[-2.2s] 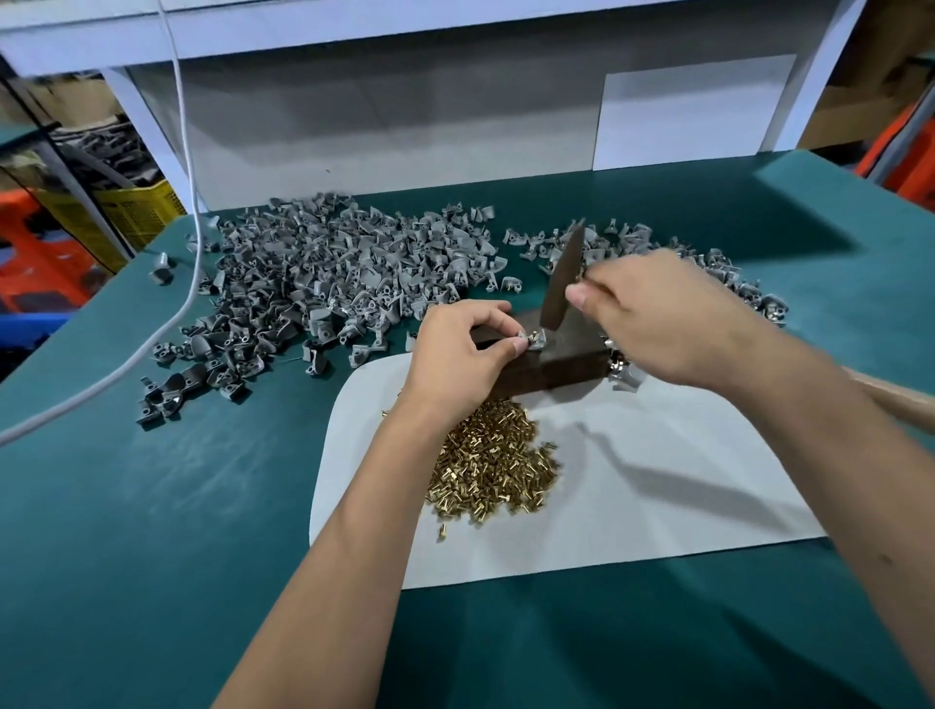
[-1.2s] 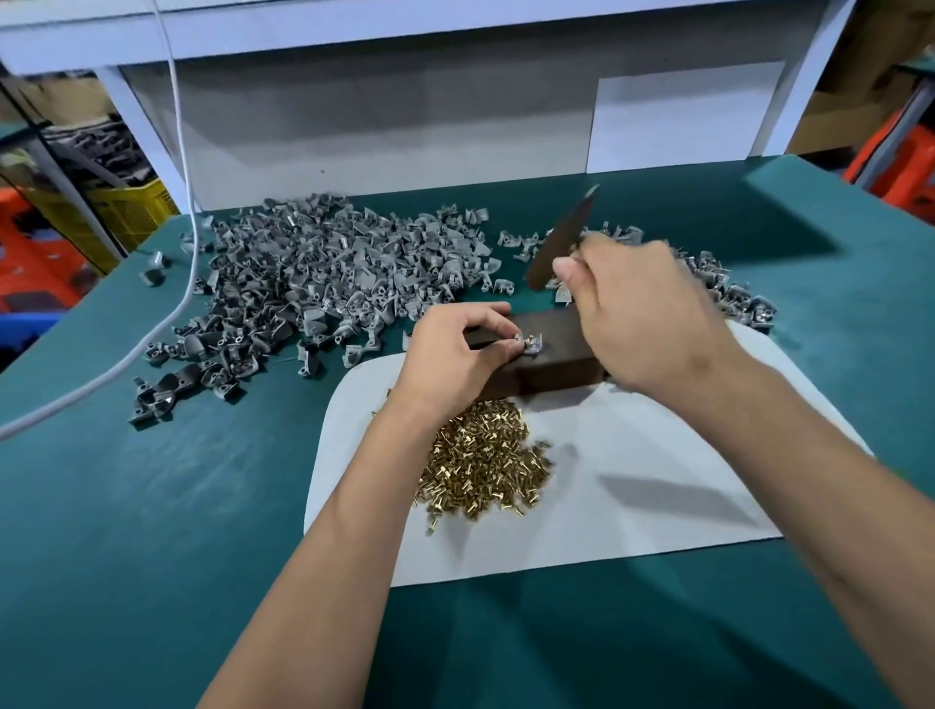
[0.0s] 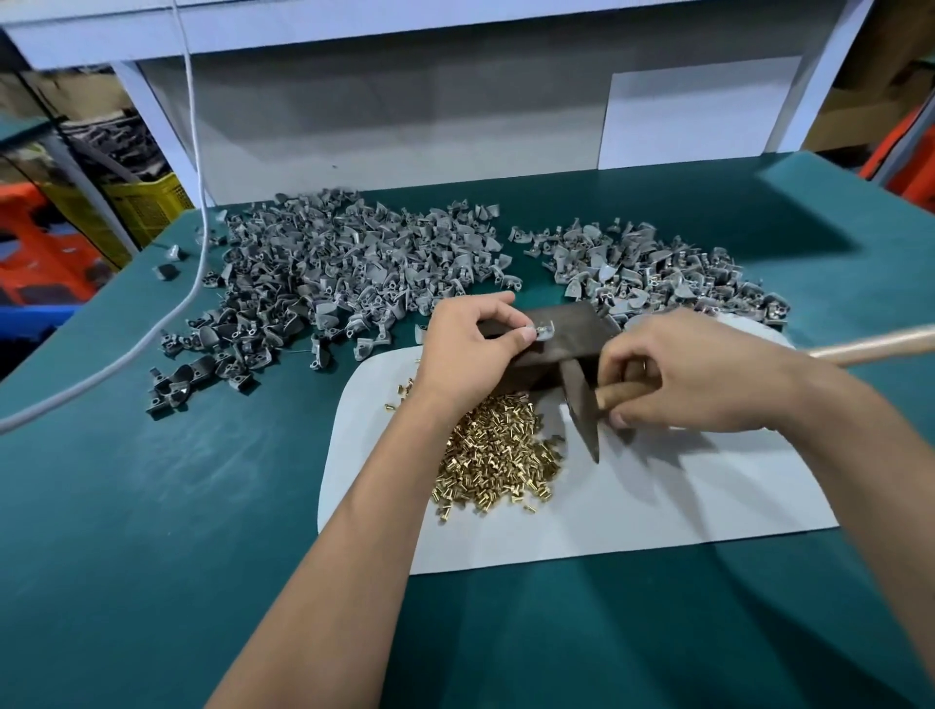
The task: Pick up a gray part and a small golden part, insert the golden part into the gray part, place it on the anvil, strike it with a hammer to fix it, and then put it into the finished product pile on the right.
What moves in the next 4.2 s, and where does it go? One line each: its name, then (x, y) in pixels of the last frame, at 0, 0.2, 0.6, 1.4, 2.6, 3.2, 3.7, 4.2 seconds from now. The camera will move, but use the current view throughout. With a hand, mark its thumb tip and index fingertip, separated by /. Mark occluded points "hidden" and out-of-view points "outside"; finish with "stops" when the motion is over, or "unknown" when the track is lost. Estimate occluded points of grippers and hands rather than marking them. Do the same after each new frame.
hammer with wooden handle: (581, 405) (585, 424) stops
small gray part: hidden hidden hidden hidden (373, 307) (383, 299) (504, 285) (545, 301)
left hand: (530, 336)/(538, 331) (531, 329)/(542, 326) (535, 329)/(544, 329) (356, 352)/(382, 338) (371, 315)/(373, 304) (370, 313)/(382, 297) (491, 299)/(496, 280) (538, 305)/(542, 291)
right hand: (611, 418)/(611, 405) (611, 428)/(623, 420) (546, 336)/(540, 314) (456, 422)/(447, 402) (434, 490)/(418, 471) (396, 495)/(402, 489) (511, 335)/(511, 316) (567, 304)/(598, 292)

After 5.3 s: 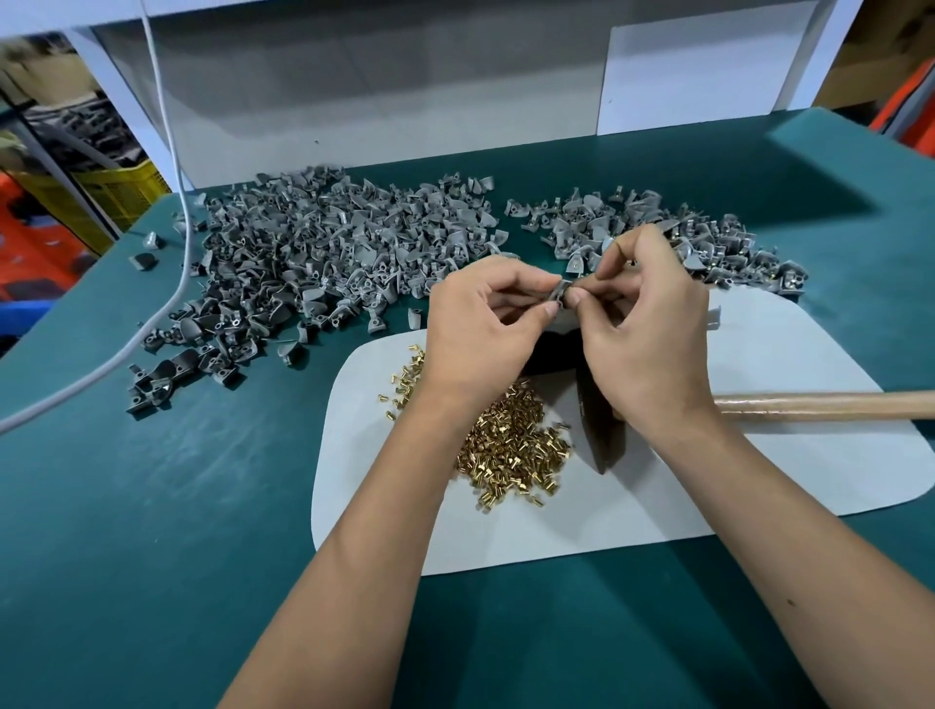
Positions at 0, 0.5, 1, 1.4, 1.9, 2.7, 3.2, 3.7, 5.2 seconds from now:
hammer with wooden handle: (598, 414) (598, 414) (598, 414) (598, 414) (598, 414) (598, 414) (596, 409) (596, 295) (563, 255)
small gray part: (560, 292) (545, 288) (550, 295) (549, 292) (545, 286) (545, 299) (546, 319) stops
small golden rivet: (567, 297) (555, 292) (558, 300) (555, 295) (553, 290) (551, 302) (547, 318) stops
left hand: (550, 311)/(555, 289) (550, 318)/(537, 279) (551, 327)/(543, 292) (539, 285)/(548, 280) (540, 313)/(542, 274) (543, 331)/(542, 296) (538, 325)/(534, 309) (536, 327)/(532, 317) (533, 329)/(531, 319)
right hand: (582, 289)/(606, 272) (565, 291)/(565, 271) (575, 296)/(568, 290) (574, 284)/(567, 279) (570, 288)/(565, 282) (566, 303)/(556, 301) (626, 419)/(637, 394) (615, 304)/(614, 317) (578, 250)/(593, 269)

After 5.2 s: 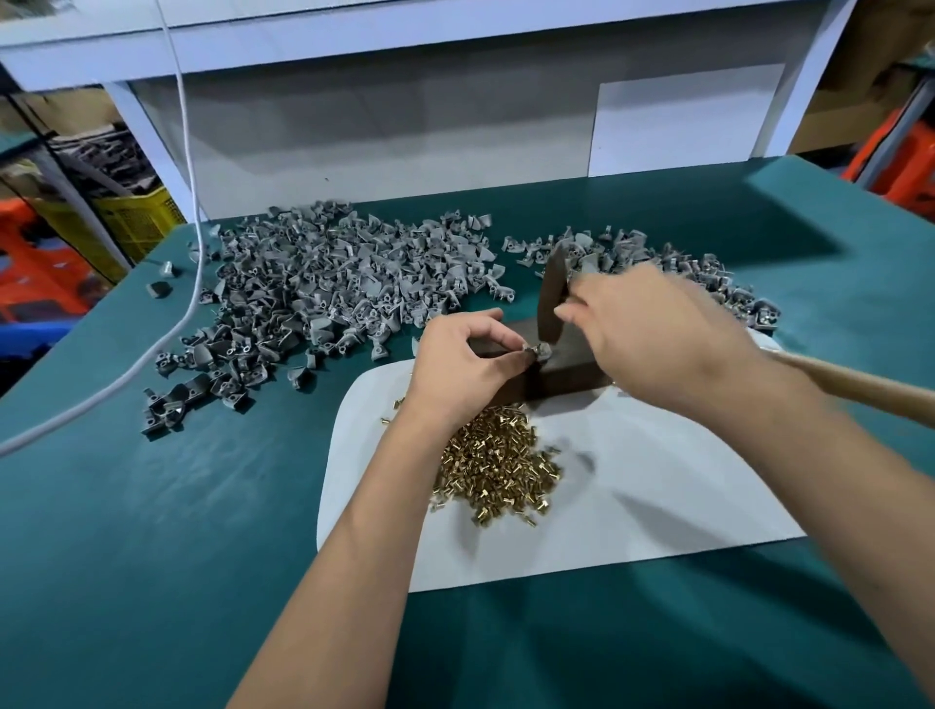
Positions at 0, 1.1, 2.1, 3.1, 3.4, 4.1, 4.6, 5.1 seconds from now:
hammer with wooden handle: (552, 295) (584, 372) (597, 448) stops
small gray part: (539, 351) (535, 347) (552, 331) (564, 337) (563, 338) (553, 326) stops
small golden rivet: (539, 349) hidden (552, 330) hidden hidden (557, 322) stops
left hand: (526, 359)/(525, 350) (520, 350)/(526, 347) (535, 342)/(532, 323) (549, 339)/(550, 333) (548, 340)/(548, 338) (536, 321)/(544, 316) stops
right hand: (566, 289)/(581, 306) (598, 383)/(612, 378) (547, 344)/(551, 312) (547, 348)/(556, 329) (545, 346)/(556, 331) (533, 338)/(560, 327) (552, 329)/(570, 331) (551, 329)/(572, 330)

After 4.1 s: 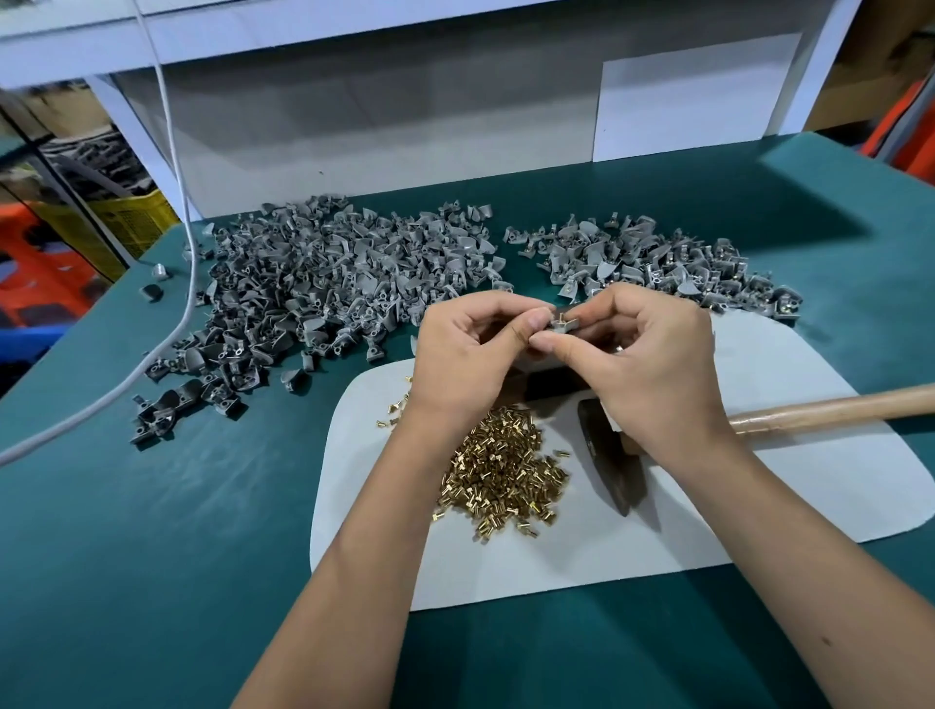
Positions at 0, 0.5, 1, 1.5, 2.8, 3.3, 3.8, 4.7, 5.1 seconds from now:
small gray part: hidden hidden hidden (385, 331) (419, 307) (522, 323) (529, 323) (532, 321) (542, 332)
small golden rivet: hidden hidden hidden hidden hidden (547, 312) (541, 326) (544, 330) (551, 339)
left hand: (539, 317)/(547, 312) (540, 316)/(553, 302) (540, 320)/(552, 307) (383, 332)/(390, 309) (436, 319)/(416, 296) (542, 350)/(516, 313) (560, 357)/(530, 314) (536, 353)/(530, 309) (543, 365)/(537, 324)
right hand: (535, 335)/(565, 323) (556, 326)/(575, 327) (554, 326)/(577, 326) (642, 296)/(664, 258) (494, 377)/(477, 354) (553, 317)/(549, 300) (547, 326)/(539, 319) (546, 326)/(543, 333) (555, 337)/(549, 342)

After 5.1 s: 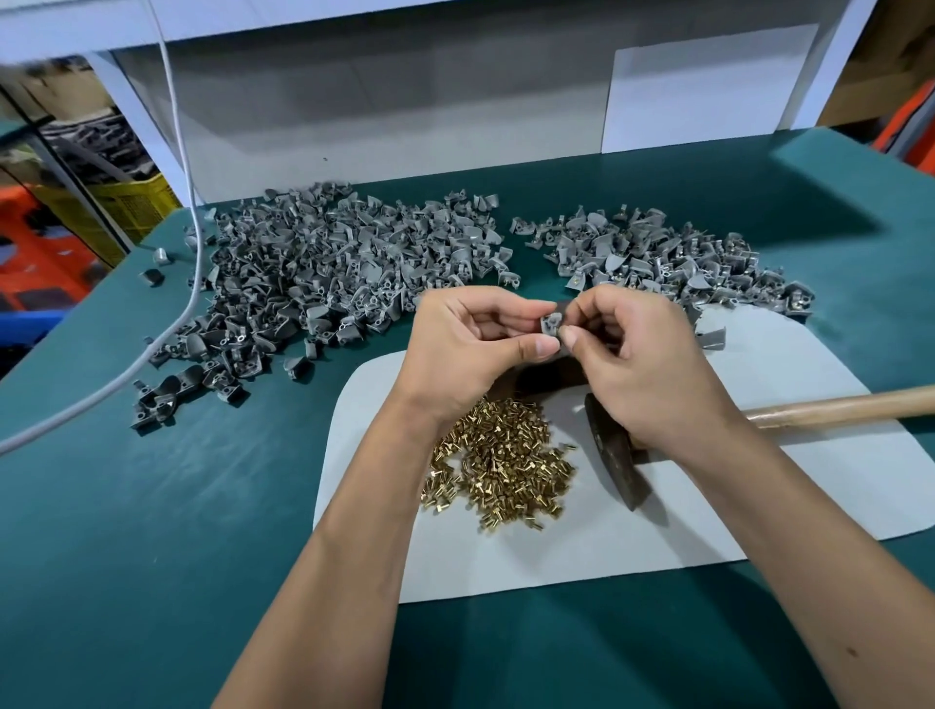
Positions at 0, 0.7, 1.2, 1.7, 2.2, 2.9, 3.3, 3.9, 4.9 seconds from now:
hammer with wooden handle: (614, 449) (614, 449) (614, 449) (614, 449) (614, 449) (614, 449) (610, 419) (574, 282) (568, 275)
small gray part: (551, 323) (549, 310) (570, 302) (574, 306) (575, 309) (544, 303) (551, 336) stops
small golden rivet: (560, 330) (562, 320) (578, 303) (580, 306) (582, 309) (544, 304) (551, 333) stops
left hand: (551, 357)/(546, 314) (555, 337)/(549, 296) (566, 336)/(557, 302) (572, 336)/(569, 320) (570, 337)/(569, 320) (538, 320)/(535, 287) (537, 335)/(538, 323) stops
right hand: (564, 328)/(558, 333) (577, 318)/(567, 309) (594, 300)/(588, 304) (591, 305)/(585, 310) (590, 309)/(582, 310) (594, 347)/(602, 356) (638, 425)/(640, 416) (584, 280)/(597, 298) (584, 270)/(597, 281)

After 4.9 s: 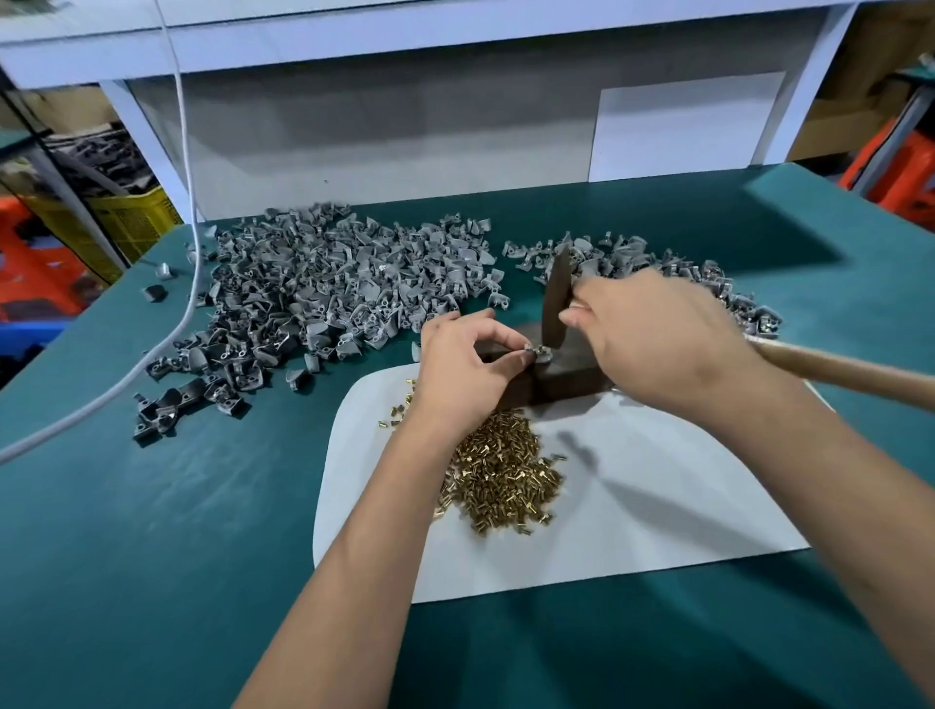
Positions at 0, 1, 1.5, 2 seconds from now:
hammer with wooden handle: (557, 298) (575, 252) (614, 417) (616, 442)
small gray part: (541, 354) (541, 352) (540, 347) (562, 350)
small golden rivet: (541, 351) (541, 349) (540, 344) (562, 349)
left hand: (527, 355)/(529, 346) (527, 354)/(531, 350) (527, 343)/(534, 348) (547, 350)/(551, 350)
right hand: (571, 294)/(583, 304) (575, 279)/(588, 287) (642, 427)/(635, 419) (555, 377)/(552, 344)

